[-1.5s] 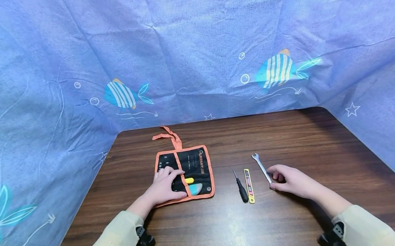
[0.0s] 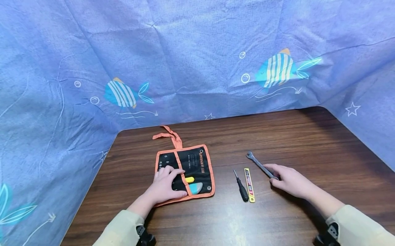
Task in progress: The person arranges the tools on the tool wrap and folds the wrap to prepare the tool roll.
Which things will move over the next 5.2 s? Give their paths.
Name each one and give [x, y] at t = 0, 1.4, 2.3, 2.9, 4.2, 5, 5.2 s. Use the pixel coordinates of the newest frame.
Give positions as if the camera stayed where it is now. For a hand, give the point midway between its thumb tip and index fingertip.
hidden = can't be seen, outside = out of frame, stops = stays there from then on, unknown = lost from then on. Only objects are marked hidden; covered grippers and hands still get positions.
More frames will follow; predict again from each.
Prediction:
silver open-end wrench: [262, 167] [257, 158] [235, 153] [213, 164] [196, 169] stops
right hand: [269, 173] [262, 161] [240, 156] [218, 164] [199, 169] [194, 171] [195, 171]

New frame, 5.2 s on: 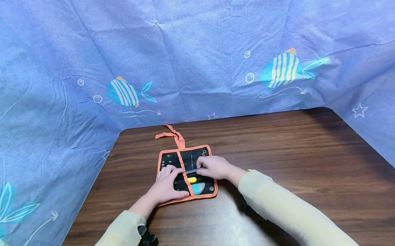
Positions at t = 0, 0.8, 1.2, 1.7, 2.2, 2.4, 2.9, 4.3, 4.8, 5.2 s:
left hand: [187, 182] [187, 183] [187, 183] [187, 183] [187, 183] [187, 183] [187, 183] [188, 174] stops
right hand: [197, 172] [211, 171] [211, 172] [203, 174] [203, 173] [201, 173] [196, 174] [211, 167] [231, 165] [242, 169]

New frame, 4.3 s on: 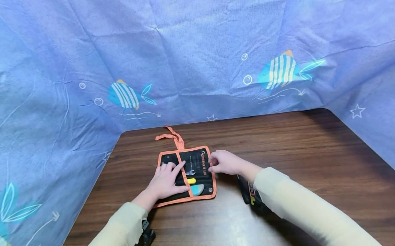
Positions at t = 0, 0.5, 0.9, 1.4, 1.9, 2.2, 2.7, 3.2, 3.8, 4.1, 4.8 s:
yellow blade case: [252, 192] [252, 192] [252, 192] [252, 192] [250, 186] [250, 186] [252, 183] [255, 174] [253, 167] [244, 162] [215, 160]
right hand: [210, 167] [229, 165] [240, 170] [249, 175] [250, 179] [250, 182] [252, 179] [255, 174] [257, 171] [248, 166] [219, 162]

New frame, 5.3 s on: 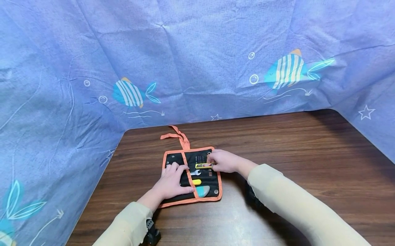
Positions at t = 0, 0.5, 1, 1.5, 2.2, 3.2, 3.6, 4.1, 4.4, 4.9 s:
yellow blade case: [208, 165] [201, 167] [199, 167] [198, 166] [200, 165] [197, 167] [196, 167] [193, 167] stops
right hand: [211, 167] [204, 169] [201, 168] [200, 167] [211, 165] [210, 167] [207, 167] [198, 168] [197, 168] [192, 169]

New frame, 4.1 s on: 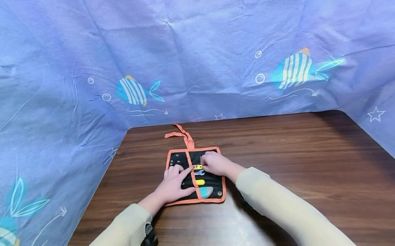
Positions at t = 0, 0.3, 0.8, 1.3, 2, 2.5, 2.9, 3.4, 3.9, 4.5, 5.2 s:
black-handled screwdriver: [256, 196] [256, 196] [256, 196] [256, 196] [256, 196] [256, 196] [256, 196] [256, 196] [261, 193] [259, 188] [252, 181]
right hand: [202, 168] [201, 168] [196, 169] [195, 170] [201, 167] [224, 165] [239, 169] [247, 181] [255, 199] [256, 191] [260, 184]

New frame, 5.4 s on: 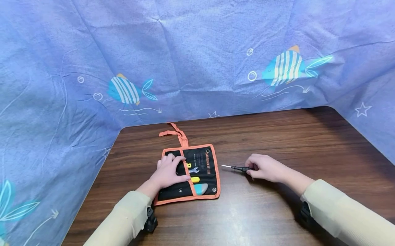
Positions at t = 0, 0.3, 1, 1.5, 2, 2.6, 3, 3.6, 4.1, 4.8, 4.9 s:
black-handled screwdriver: [241, 168] [229, 160] [207, 156] [201, 157] [193, 158] [191, 158] stops
right hand: [248, 173] [236, 163] [212, 156] [203, 157] [195, 159] [198, 158] [194, 160] [190, 160] stops

